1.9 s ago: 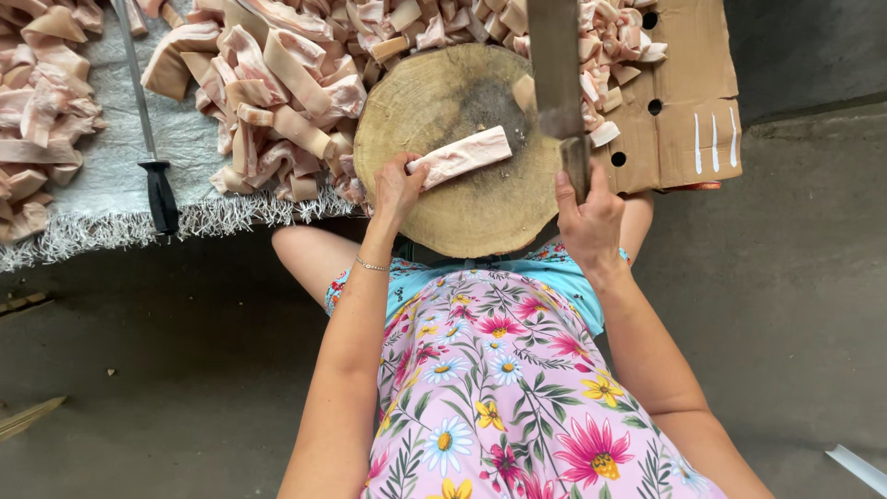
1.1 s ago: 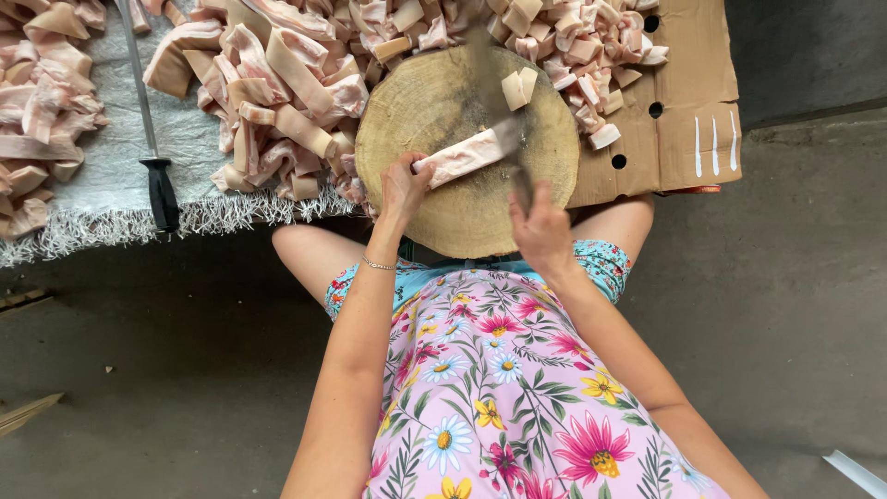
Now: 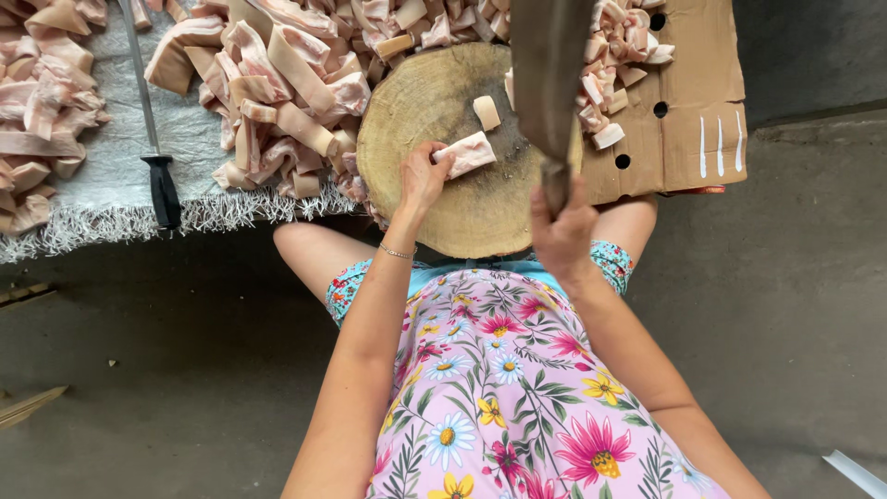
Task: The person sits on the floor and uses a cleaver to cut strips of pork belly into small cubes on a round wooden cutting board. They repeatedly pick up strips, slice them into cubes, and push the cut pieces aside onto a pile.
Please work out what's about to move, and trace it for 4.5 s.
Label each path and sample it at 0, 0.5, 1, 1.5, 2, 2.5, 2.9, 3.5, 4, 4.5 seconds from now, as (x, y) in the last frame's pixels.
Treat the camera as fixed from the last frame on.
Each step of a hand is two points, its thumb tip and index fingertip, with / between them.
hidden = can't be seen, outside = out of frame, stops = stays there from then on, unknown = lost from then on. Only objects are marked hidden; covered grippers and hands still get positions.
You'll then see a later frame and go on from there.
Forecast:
steel cleaver: (547, 83) (526, 77) (475, 118) (451, 142) (476, 107) (654, 52) (533, 109) (522, 115) (527, 111) (549, 109)
long curled pork belly strip: hidden hidden hidden hidden hidden hidden hidden hidden (378, 63) (479, 146)
bunch of pork belly cubes: (496, 104) (496, 104) (496, 104) (496, 104) (527, 93) hidden hidden hidden hidden hidden
left hand: (450, 154)/(445, 149) (448, 151)/(447, 143) (446, 149)/(442, 144) (442, 152)/(436, 139) (458, 162)/(450, 149) (551, 65)/(550, 25) (392, 55)/(382, 35) (316, 80)/(285, 66) (359, 53)/(356, 83) (416, 153)/(401, 143)
right hand: (534, 192)/(549, 184) (541, 186)/(556, 175) (508, 206)/(521, 197) (482, 223)/(502, 214) (510, 183)/(530, 179) (629, 145)/(648, 138) (551, 193)/(567, 182) (536, 196)/(555, 192) (543, 189)/(553, 186) (559, 197)/(566, 193)

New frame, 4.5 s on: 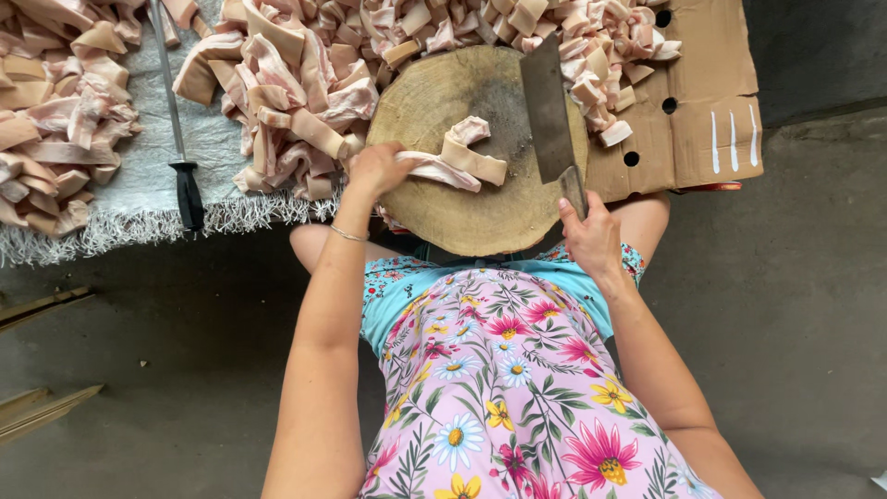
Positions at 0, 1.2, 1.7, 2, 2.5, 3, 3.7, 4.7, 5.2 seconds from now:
steel cleaver: (549, 114) (465, 140) (393, 108) (419, 121) (533, 100) (538, 101) (562, 106) (569, 72) (531, 88)
long curled pork belly strip: (470, 150) (453, 160) (453, 160) (453, 160) (514, 143) (510, 142) (515, 131) (489, 141) (475, 144)
straight pink-white pork belly strip: (432, 169) (389, 170) (395, 165) (401, 163) (392, 161) stops
left hand: (422, 160)/(408, 151) (413, 184)/(380, 146) (424, 188)/(387, 151) (420, 187)/(396, 151) (485, 172)/(467, 151) (461, 158)/(467, 136) (469, 164)/(463, 150) (444, 160)/(435, 150) (444, 156)/(436, 147)
right hand: (560, 201)/(568, 197) (506, 228)/(517, 218) (436, 180)/(454, 168) (457, 188)/(473, 178) (539, 184)/(560, 174) (547, 185)/(565, 179) (569, 188)/(580, 188) (570, 171)/(584, 165) (551, 179)/(567, 180)

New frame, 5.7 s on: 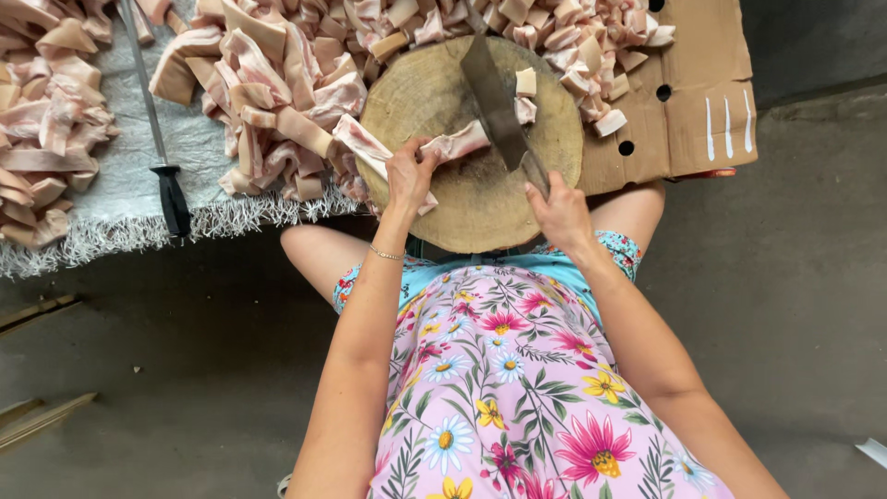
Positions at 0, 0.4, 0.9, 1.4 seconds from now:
steel cleaver: (495, 105) (490, 79) (521, 70) (499, 107)
left hand: (436, 152)/(427, 140) (447, 152)/(439, 139) (455, 154)/(451, 142) (443, 150)/(439, 140)
right hand: (524, 188)/(541, 177) (513, 184)/(533, 173) (544, 166)/(558, 158) (529, 191)/(546, 184)

